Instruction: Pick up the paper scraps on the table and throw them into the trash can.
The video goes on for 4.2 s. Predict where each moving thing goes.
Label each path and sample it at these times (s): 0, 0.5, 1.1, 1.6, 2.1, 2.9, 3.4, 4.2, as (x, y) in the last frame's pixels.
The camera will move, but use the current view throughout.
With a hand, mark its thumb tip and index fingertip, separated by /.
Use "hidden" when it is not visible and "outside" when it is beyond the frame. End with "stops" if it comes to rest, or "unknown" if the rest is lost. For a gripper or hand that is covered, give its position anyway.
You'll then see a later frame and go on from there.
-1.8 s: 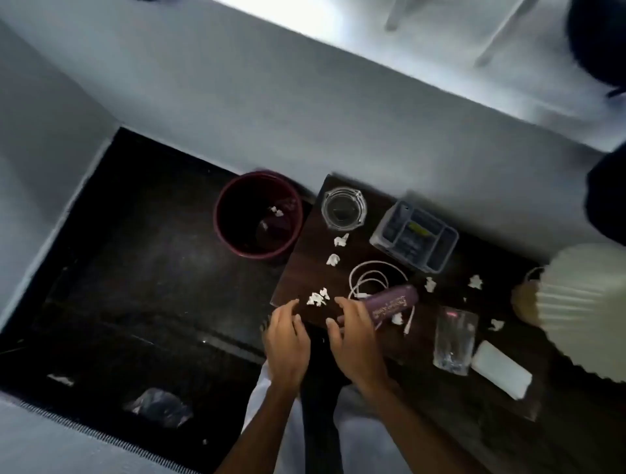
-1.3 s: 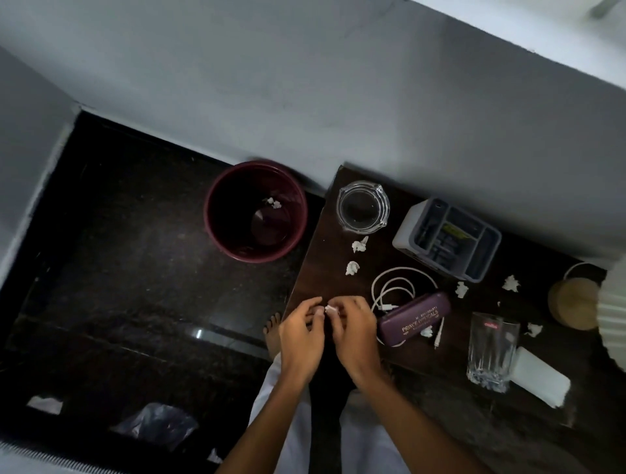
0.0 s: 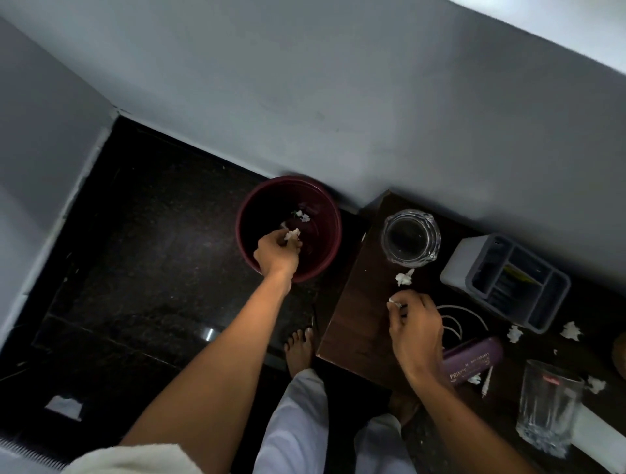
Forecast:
crumpled white paper scrap: (394, 302) (373, 283) (325, 260) (298, 226) hidden hidden hidden hidden
crumpled white paper scrap: (405, 278) (405, 278) (405, 278) (404, 277) (397, 281) (324, 245) (293, 239) hidden
left hand: (291, 238)/(289, 232) (298, 257)/(303, 249) (327, 258)/(325, 252) (293, 234)/(290, 231) (315, 265)/(318, 259) (317, 242)/(322, 240) (290, 237)/(290, 236) (379, 305)/(391, 303)
right hand: (393, 305)/(391, 302) (373, 281)/(372, 275) (323, 274)/(335, 244) (406, 279)/(424, 277) (396, 277)/(400, 277) (343, 281)/(357, 262) (363, 297)/(375, 281) (417, 360)/(427, 350)

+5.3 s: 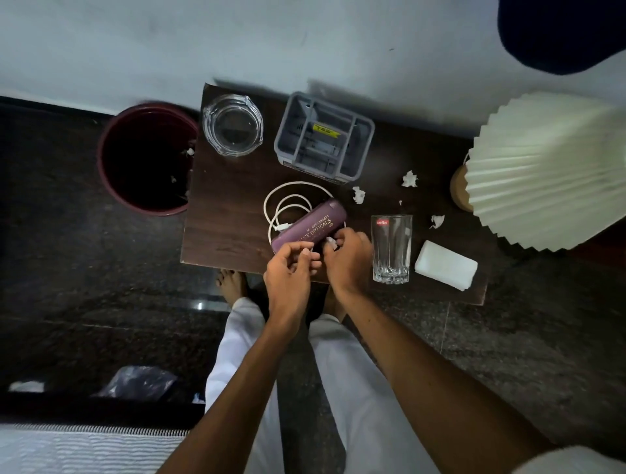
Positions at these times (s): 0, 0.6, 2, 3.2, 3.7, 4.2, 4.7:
crumpled white paper scrap: (332, 243) (289, 241) hidden hidden hidden hidden hidden
crumpled white paper scrap: (358, 195) (358, 195) (358, 195) (358, 192) (360, 191) (266, 172) (151, 159)
left hand: (304, 252)/(312, 245) (279, 239)/(286, 231) (139, 178)/(142, 165) (309, 199)/(311, 185) (231, 187)/(240, 180) (144, 181)/(157, 173) (110, 180)/(124, 175)
right hand: (331, 243)/(334, 240) (293, 243)/(292, 233) (158, 176)/(154, 166) (359, 193)/(366, 193) (363, 192)/(366, 190) (256, 172)/(258, 169) (145, 156)/(140, 158)

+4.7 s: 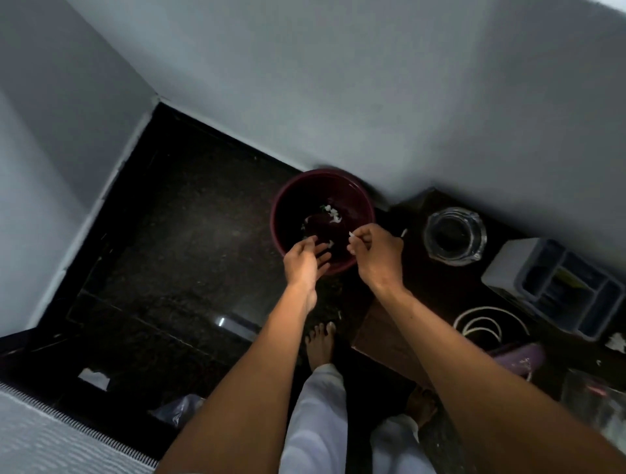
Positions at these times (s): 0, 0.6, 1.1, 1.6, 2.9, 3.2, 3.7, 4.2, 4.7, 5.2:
crumpled white paper scrap: (616, 343) (616, 343) (616, 343) hidden (396, 241) (361, 232) hidden hidden hidden hidden
left hand: (309, 242)/(316, 239) (334, 244)/(342, 237) (579, 354)/(589, 349) outside (412, 352)/(410, 320) (404, 358)/(405, 332) (410, 343)/(417, 309) (473, 347)/(469, 328) (581, 400)/(590, 390) (605, 417)/(613, 412)
right hand: (356, 235)/(352, 236) (391, 265)/(378, 256) outside (623, 353)/outside (397, 241)/(394, 233) (365, 232)/(365, 223) (441, 278)/(436, 273) outside outside outside

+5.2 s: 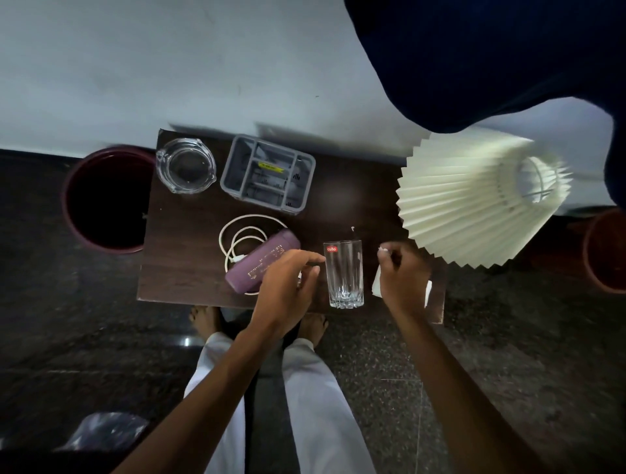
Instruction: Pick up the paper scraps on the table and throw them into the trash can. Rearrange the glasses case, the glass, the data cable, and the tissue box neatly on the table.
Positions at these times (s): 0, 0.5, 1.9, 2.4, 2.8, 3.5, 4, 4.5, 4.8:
crumpled white paper scrap: (383, 251) (258, 253) (112, 208) hidden hidden hidden hidden hidden hidden
purple glasses case: (261, 261) (261, 261) (261, 261) (261, 261) (257, 260) (258, 257) (333, 197) (353, 192) (364, 182)
left hand: (315, 265)/(322, 259) (253, 256)/(261, 244) (111, 214)/(104, 208) (209, 258)/(201, 252) (231, 276)/(225, 273) (220, 271)/(218, 259) (294, 189)/(284, 186) (324, 201)/(307, 179) (350, 190)/(331, 166)
right hand: (384, 252)/(379, 250) (264, 249)/(263, 252) (138, 222)/(132, 222) (275, 239)/(274, 232) (276, 245)/(291, 224) (287, 246)/(300, 226) (350, 202)/(370, 197) (370, 195)/(392, 200) (384, 188)/(388, 204)

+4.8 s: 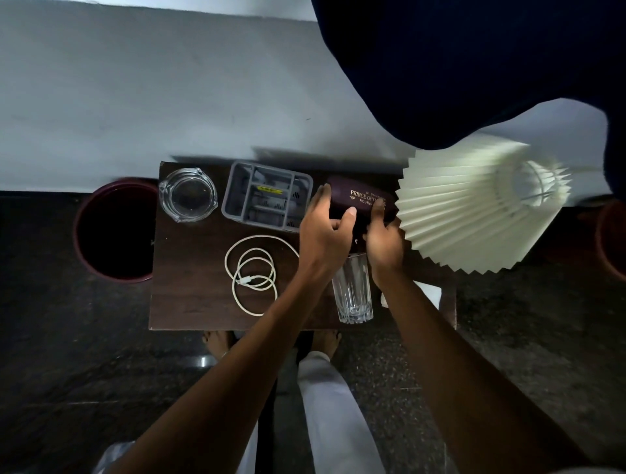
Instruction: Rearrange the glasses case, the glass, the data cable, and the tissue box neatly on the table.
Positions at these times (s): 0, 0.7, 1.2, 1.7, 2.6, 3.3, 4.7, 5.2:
left hand: (348, 207)/(328, 184) (346, 203)/(318, 180) (346, 209)/(314, 182) (358, 228)/(346, 200) (299, 303)/(296, 286) (308, 296)/(310, 280) unknown
right hand: (382, 200)/(388, 214) (379, 189)/(396, 197) (378, 196)/(397, 201) (369, 222)/(388, 210) (371, 294)/(379, 277) (338, 319)/(344, 300) unknown

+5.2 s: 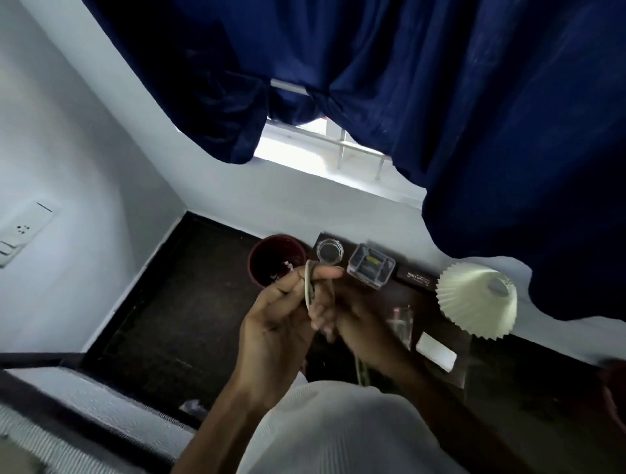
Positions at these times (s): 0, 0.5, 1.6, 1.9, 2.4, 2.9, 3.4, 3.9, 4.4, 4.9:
white data cable: (310, 285) (311, 263) (322, 282) (331, 291) (298, 208) (341, 276) (344, 303) (352, 294) (357, 307) (349, 303)
left hand: (308, 283)/(344, 275) (304, 261)/(320, 289) (303, 261)/(307, 295) (318, 234)/(284, 286) (320, 204)/(325, 215) (333, 242)/(357, 286) (340, 266)/(348, 307) (343, 256)/(349, 322) (362, 258)/(356, 306) (352, 251)/(356, 304)
right hand: (315, 298)/(304, 315) (299, 252)/(317, 254) (302, 266)/(309, 277) (305, 256)/(318, 255) (308, 287)/(319, 299) (348, 262)/(343, 263) (334, 301)/(335, 305) (342, 285)/(341, 287) (381, 269)/(384, 254) (357, 303)/(360, 287)

